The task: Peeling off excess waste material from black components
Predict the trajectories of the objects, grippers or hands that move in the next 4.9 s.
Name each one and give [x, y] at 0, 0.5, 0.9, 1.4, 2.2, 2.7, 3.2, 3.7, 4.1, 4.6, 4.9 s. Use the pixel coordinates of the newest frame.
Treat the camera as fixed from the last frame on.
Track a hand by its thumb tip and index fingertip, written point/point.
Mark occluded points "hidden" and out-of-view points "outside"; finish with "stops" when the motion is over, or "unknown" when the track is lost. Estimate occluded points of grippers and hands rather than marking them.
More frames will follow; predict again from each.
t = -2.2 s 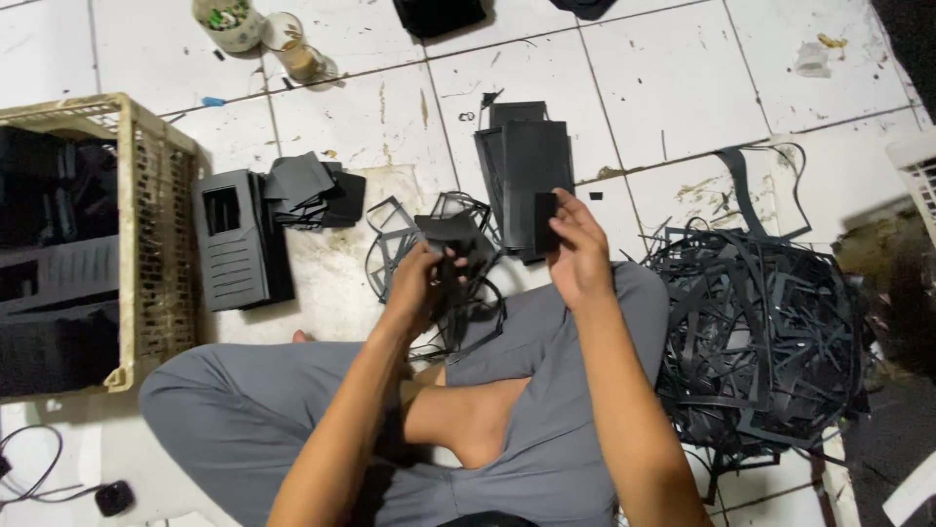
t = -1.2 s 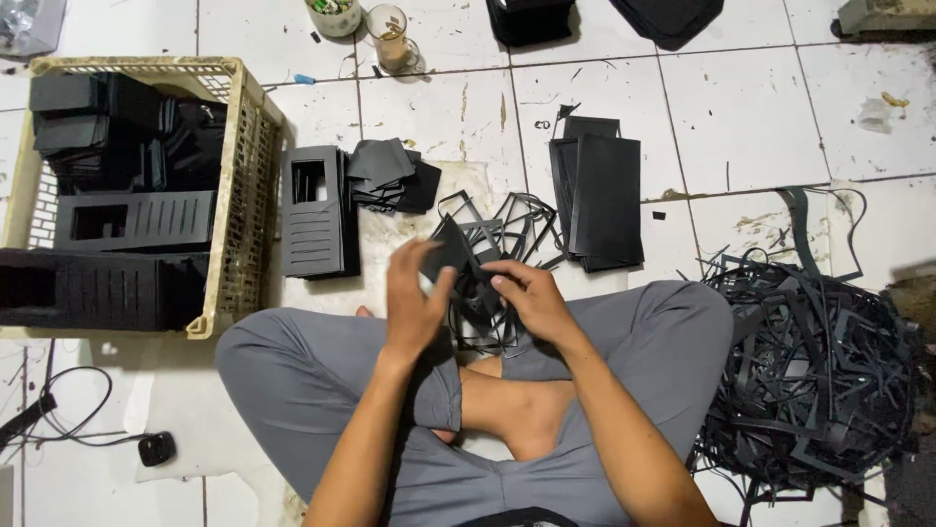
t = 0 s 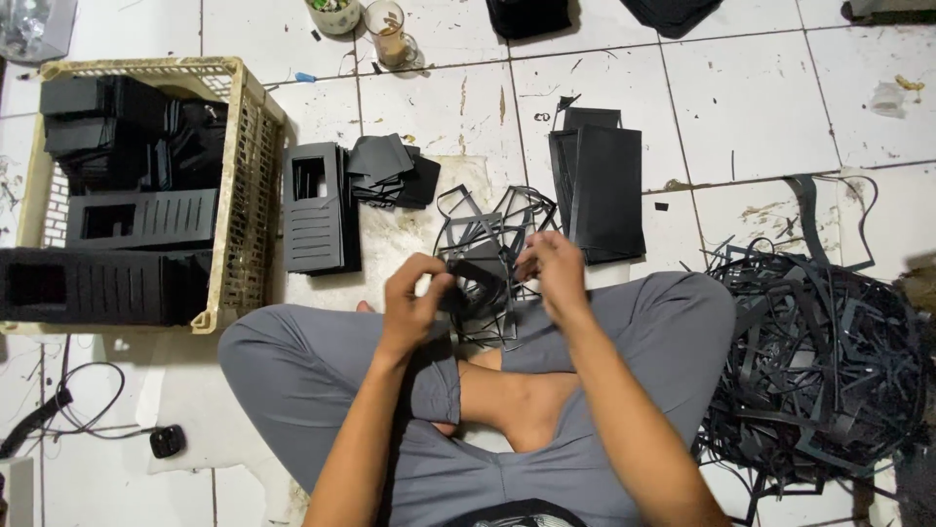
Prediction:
black slotted panel with window: [468, 288] [469, 294] [437, 300] [371, 278] [326, 279] [421, 280] [465, 283] [423, 272] [417, 269] [449, 259] [478, 265]
small black rectangular cutout: hidden [486, 260] [493, 263] [493, 263] [493, 263] [493, 263] [491, 258] [489, 252] [413, 161] [386, 146] [386, 146]
left hand: [452, 273]/[449, 277] [468, 272]/[465, 273] [381, 242]/[387, 248] [277, 253]/[296, 269] [241, 286]/[246, 281] [351, 245]/[363, 245] [453, 267]/[449, 256] [412, 258]/[411, 243] [406, 257]/[401, 246] [435, 256]/[434, 241] [475, 266]/[474, 265]
right hand: [539, 238]/[527, 239] [517, 242]/[508, 250] [552, 237]/[544, 240] [534, 251]/[528, 256] [590, 239]/[583, 243] [535, 243]/[529, 232] [489, 258]/[482, 257] [491, 260]/[492, 236] [418, 153]/[431, 133] [456, 252]/[457, 243] [490, 269]/[492, 260]

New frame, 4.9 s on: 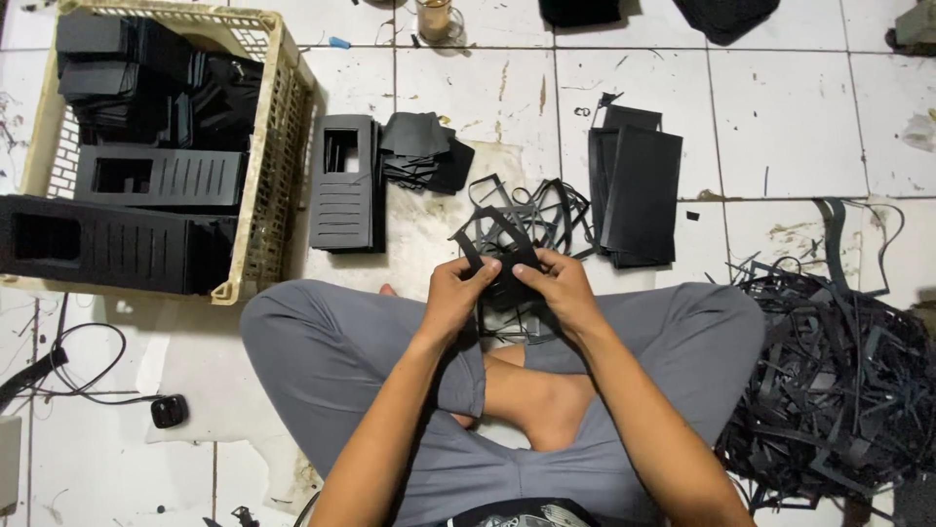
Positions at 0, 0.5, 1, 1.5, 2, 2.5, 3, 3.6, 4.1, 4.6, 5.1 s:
left hand: [499, 265]/[496, 263] [500, 269]/[497, 266] [490, 259]/[486, 257] [501, 272]/[493, 271] [499, 265]/[498, 259] [503, 265]/[496, 270] [495, 266]/[496, 263] [485, 255]/[480, 249] [506, 270]/[502, 264] [499, 260]/[492, 255] [504, 267]/[494, 274]
right hand: [514, 268]/[516, 260] [516, 272]/[515, 276] [511, 275]/[515, 270] [506, 279]/[514, 281] [527, 261]/[523, 264] [517, 265]/[519, 257] [510, 268]/[513, 271] [511, 272]/[513, 261] [514, 264]/[513, 264] [517, 261]/[516, 256] [511, 271]/[515, 267]

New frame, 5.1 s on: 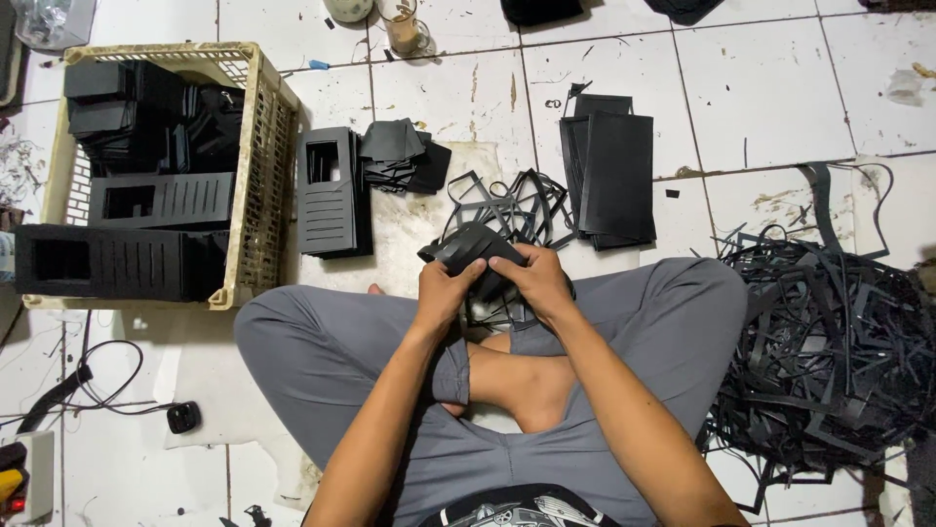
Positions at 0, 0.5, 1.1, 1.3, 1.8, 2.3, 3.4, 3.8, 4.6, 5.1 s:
left hand: [486, 261]/[479, 269] [483, 259]/[476, 265] [486, 260]/[478, 257] [482, 265]/[473, 263] [499, 279]/[477, 262] [452, 234]/[465, 253] [468, 252]/[467, 250] [472, 249]/[466, 238] [474, 254]/[461, 238] [487, 264]/[474, 232]
right hand: [494, 264]/[498, 261] [495, 257]/[494, 251] [496, 265]/[495, 262] [494, 265]/[492, 258] [482, 259]/[474, 246] [489, 249]/[482, 235] [466, 299]/[469, 300] [508, 258]/[505, 251] [511, 275]/[510, 279] [492, 253]/[492, 251]

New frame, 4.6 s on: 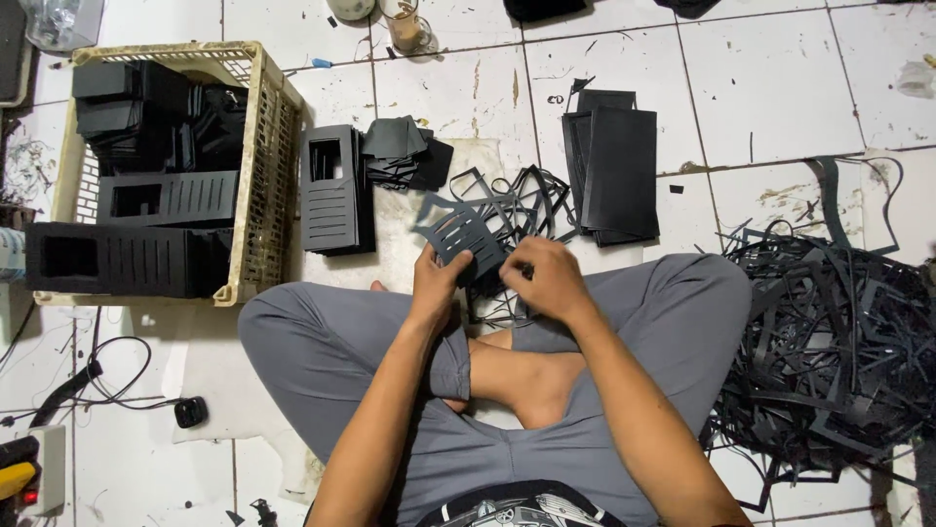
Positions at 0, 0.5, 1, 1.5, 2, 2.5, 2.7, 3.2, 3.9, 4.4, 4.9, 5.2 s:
black slotted panel with window: [459, 239] [466, 238] [463, 236] [469, 236] [452, 222] [494, 263] [484, 293] [407, 265] [334, 199] stops
left hand: [473, 251]/[460, 235] [486, 261]/[473, 228] [477, 256]/[467, 229] [486, 260]/[470, 230] [462, 253]/[454, 227] [453, 241]/[453, 229] [444, 234]/[460, 237] [365, 225]/[352, 202] [299, 150]/[297, 143] [339, 163]/[326, 140] [335, 166]/[299, 145] [376, 200]/[318, 150]
right hand: [510, 271]/[509, 276] [491, 250]/[491, 247] [478, 289]/[478, 286] [501, 254]/[498, 236] [486, 307]/[490, 310] [506, 236]/[497, 233] [493, 247]/[469, 263] [431, 259]/[427, 263] [349, 201]/[361, 189] [362, 225]/[369, 202] [383, 262]/[387, 237] [451, 275]/[449, 247]

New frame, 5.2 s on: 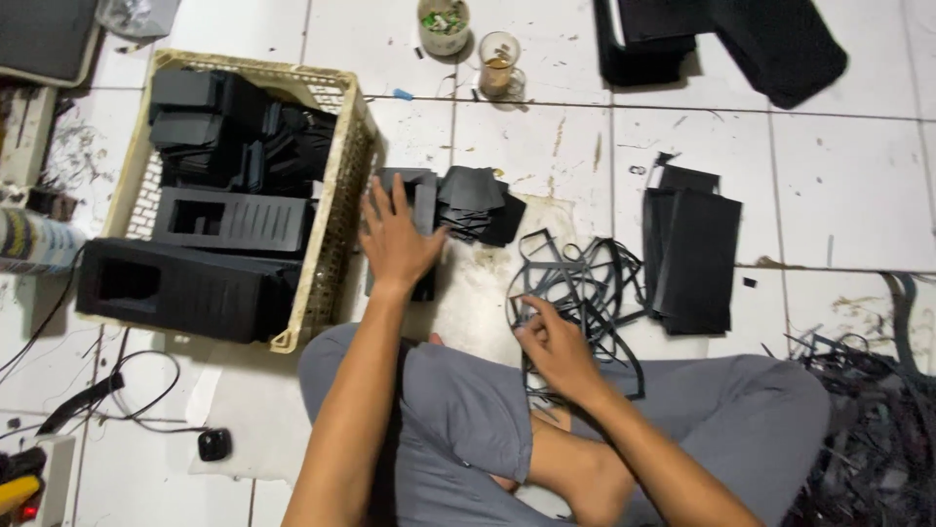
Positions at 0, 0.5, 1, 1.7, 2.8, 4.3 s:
black slotted panel with window: hidden hidden hidden [693, 268] [572, 289] [547, 300]
black die-cut sheet with waste border: hidden hidden hidden [686, 270] [582, 296] [553, 308]
left hand: [446, 236]/[396, 178] [510, 248]/[501, 211] [699, 307]/[697, 280] [663, 291]/[651, 277] [564, 318]/[553, 301] [537, 314]/[526, 299]
right hand: [521, 335]/[521, 303] [714, 305]/[728, 296] [731, 302]/[724, 298] [703, 292]/[704, 287] [582, 328]/[590, 302] [626, 300]/[637, 283]

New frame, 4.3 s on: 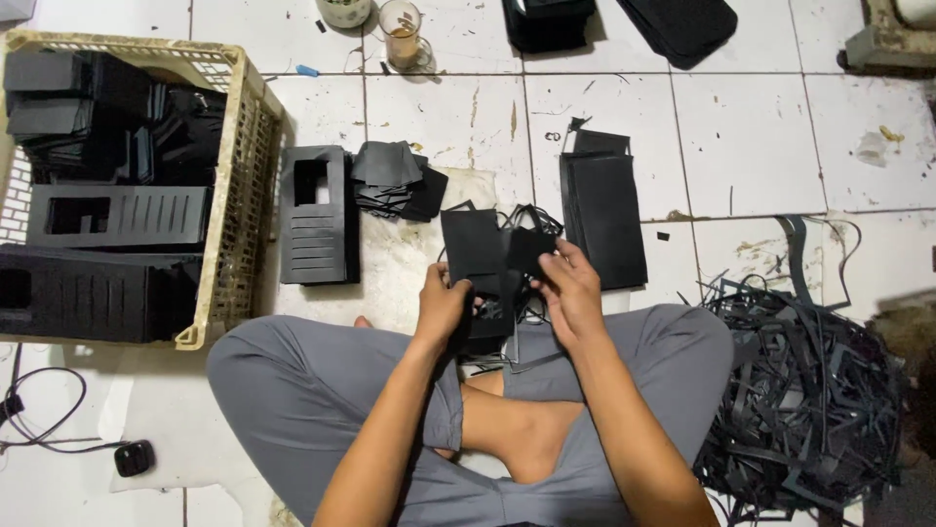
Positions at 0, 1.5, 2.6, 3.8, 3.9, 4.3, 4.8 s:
black slotted panel with window: [477, 271] [505, 297] [517, 300] [528, 287] stops
black die-cut sheet with waste border: [483, 278] [508, 282] [612, 240] [505, 341] [506, 342] [498, 334] [480, 331]
small black rectangular cutout: [529, 252] [381, 167] stops
left hand: [467, 284]/[456, 271] [482, 287]/[473, 265] [481, 282]/[474, 272] [505, 331]/[496, 332] [504, 329]/[496, 334] [491, 284]/[487, 303] [452, 272]/[460, 274]
right hand: [546, 261]/[556, 244] [529, 279]/[523, 271] [648, 257]/[640, 251] [554, 257]/[547, 267] [545, 258]/[539, 263] [509, 290]/[510, 293] [489, 303]/[489, 311]

